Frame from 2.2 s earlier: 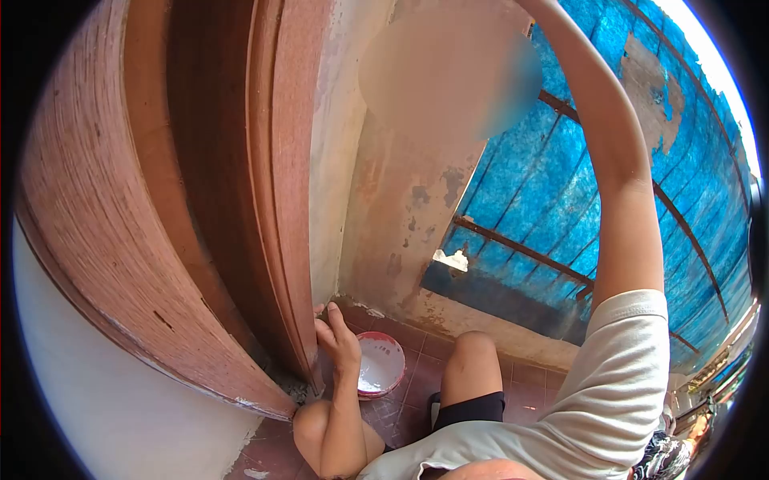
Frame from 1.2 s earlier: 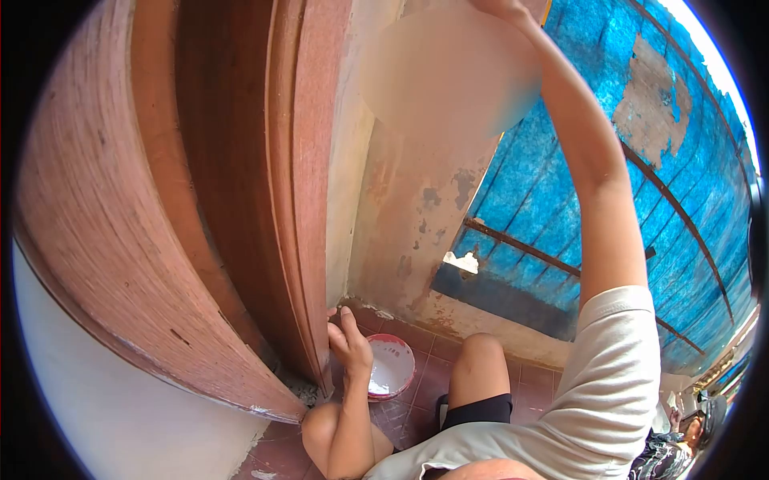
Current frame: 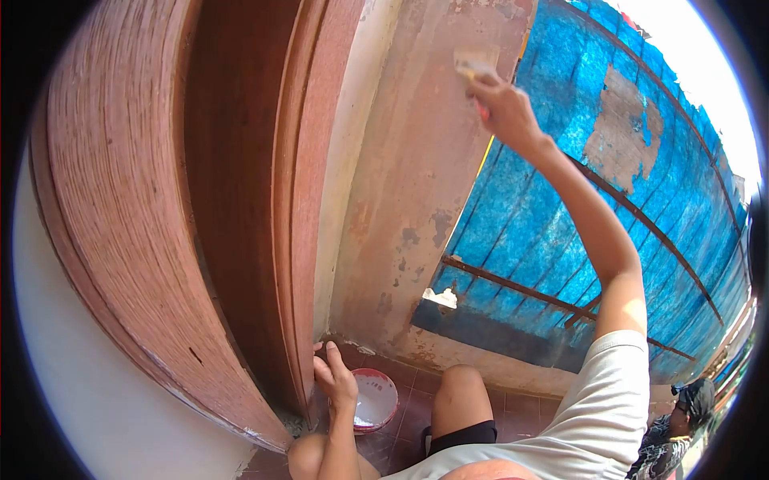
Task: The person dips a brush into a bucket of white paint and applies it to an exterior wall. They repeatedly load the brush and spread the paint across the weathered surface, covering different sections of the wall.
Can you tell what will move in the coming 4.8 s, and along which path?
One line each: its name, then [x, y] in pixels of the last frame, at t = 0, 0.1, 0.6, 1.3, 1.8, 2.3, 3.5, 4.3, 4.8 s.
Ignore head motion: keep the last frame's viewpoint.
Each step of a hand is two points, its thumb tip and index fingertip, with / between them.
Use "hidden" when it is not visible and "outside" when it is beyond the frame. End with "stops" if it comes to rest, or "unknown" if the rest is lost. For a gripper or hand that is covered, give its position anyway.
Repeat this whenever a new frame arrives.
paintbrush with red-tipped wooden handle: [475, 79] [463, 160] [487, 126] [517, 81] [522, 50] [553, 10] [462, 198] [462, 261] [451, 252]
left hand: [327, 343]/[318, 340] [328, 344]/[318, 340] [325, 343]/[313, 341] [326, 344]/[313, 340] [326, 343]/[312, 340] [325, 343]/[310, 339] [330, 340]/[301, 330] [331, 343]/[298, 327] [330, 341]/[297, 325]
right hand: [482, 99]/[472, 94] [476, 167]/[466, 165] outside [528, 77]/[522, 76] [531, 58]/[524, 53] outside [467, 229]/[457, 219] [472, 261]/[466, 256] [460, 251]/[454, 247]

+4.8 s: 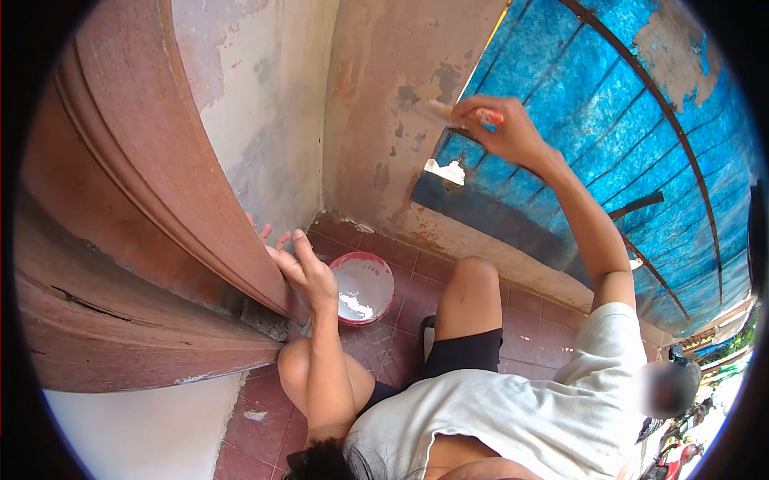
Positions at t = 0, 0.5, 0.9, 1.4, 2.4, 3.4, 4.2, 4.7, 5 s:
paintbrush with red-tipped wooden handle: [458, 114] [463, 39] outside hidden hidden hidden [412, 241] [455, 237] [455, 237]
left hand: [297, 234]/[257, 218] [294, 234]/[271, 227] [296, 236]/[283, 228] [295, 235]/[278, 230] [294, 233]/[280, 229] [298, 236]/[269, 225] [326, 247]/[318, 232] [315, 256]/[303, 272] [317, 270]/[309, 290]

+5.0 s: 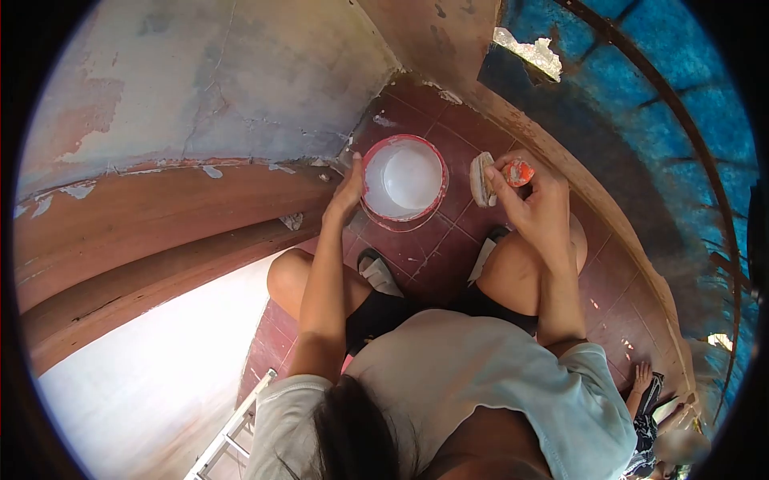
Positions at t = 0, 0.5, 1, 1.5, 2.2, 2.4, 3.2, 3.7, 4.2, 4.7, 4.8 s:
paintbrush with red-tipped wooden handle: [499, 176] [485, 175] [483, 146] [423, 156] hidden hidden hidden hidden hidden hidden hidden
red-rimmed paint bucket: [404, 179] [395, 166] [394, 161] [374, 173] hidden hidden hidden hidden hidden hidden hidden
left hand: [352, 155]/[356, 168] [367, 196]/[382, 192] [382, 192]/[385, 171] [361, 208]/[375, 178] unknown
right hand: [492, 171]/[502, 170] [503, 178]/[512, 177] [499, 149]/[512, 152] [453, 153]/[452, 154] unknown

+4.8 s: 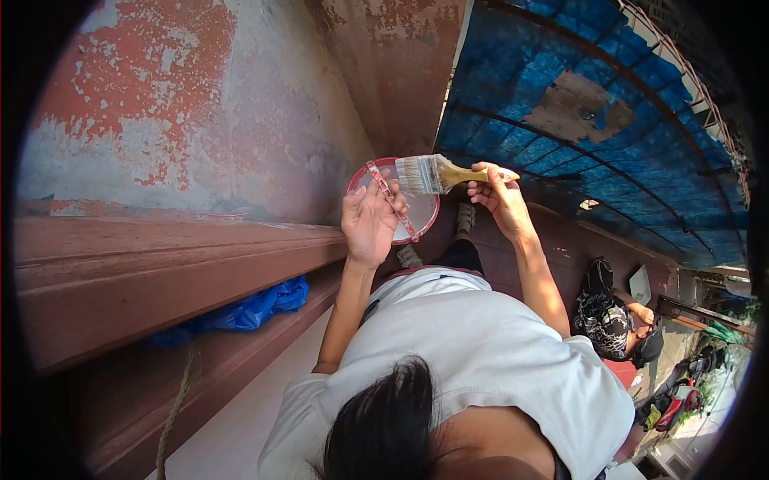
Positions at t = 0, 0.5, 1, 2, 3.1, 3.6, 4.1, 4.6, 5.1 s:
paintbrush with red-tipped wooden handle: [449, 175] [445, 183] [444, 184] [448, 182] outside outside [420, 74] [427, 19] [446, 41]
red-rimmed paint bucket: [394, 200] [390, 192] [393, 195] [390, 201] [380, 206] stops
left hand: [356, 189]/[392, 173] [351, 179]/[389, 165] [354, 179]/[392, 168] [351, 186]/[389, 173] [339, 189]/[376, 174] [344, 189]/[380, 177] stops
right hand: [494, 167]/[474, 168] [480, 184]/[468, 183] [466, 183]/[462, 181] [465, 182]/[464, 179] [445, 29]/[435, 2] [431, 26]/[419, 15] [422, 89]/[418, 81] [433, 71]/[426, 60] [456, 50]/[455, 49]

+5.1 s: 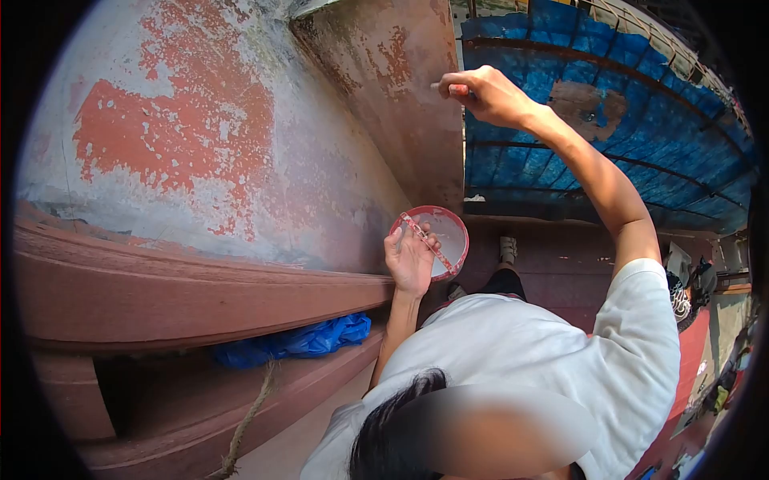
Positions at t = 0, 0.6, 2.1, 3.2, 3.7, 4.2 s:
paintbrush with red-tipped wooden handle: [447, 88] [453, 154] [440, 116] [416, 46] [441, 89] [431, 128]
red-rimmed paint bucket: [429, 244] [428, 242] [429, 244] [419, 258] [421, 254] [427, 258]
right hand: [457, 93]/[456, 93] [464, 176]/[458, 173] [448, 121]/[437, 115] [425, 65]/[418, 56] [447, 92]/[448, 88] [433, 125]/[441, 123]

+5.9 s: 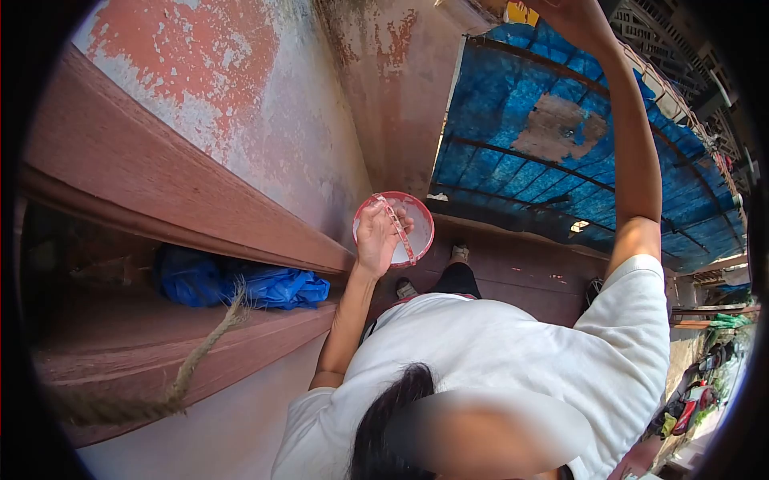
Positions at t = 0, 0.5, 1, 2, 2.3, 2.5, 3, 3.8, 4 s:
paintbrush with red-tipped wooden handle: [487, 7] hidden hidden [508, 1] [473, 68] [499, 7] [499, 6] outside [404, 110]

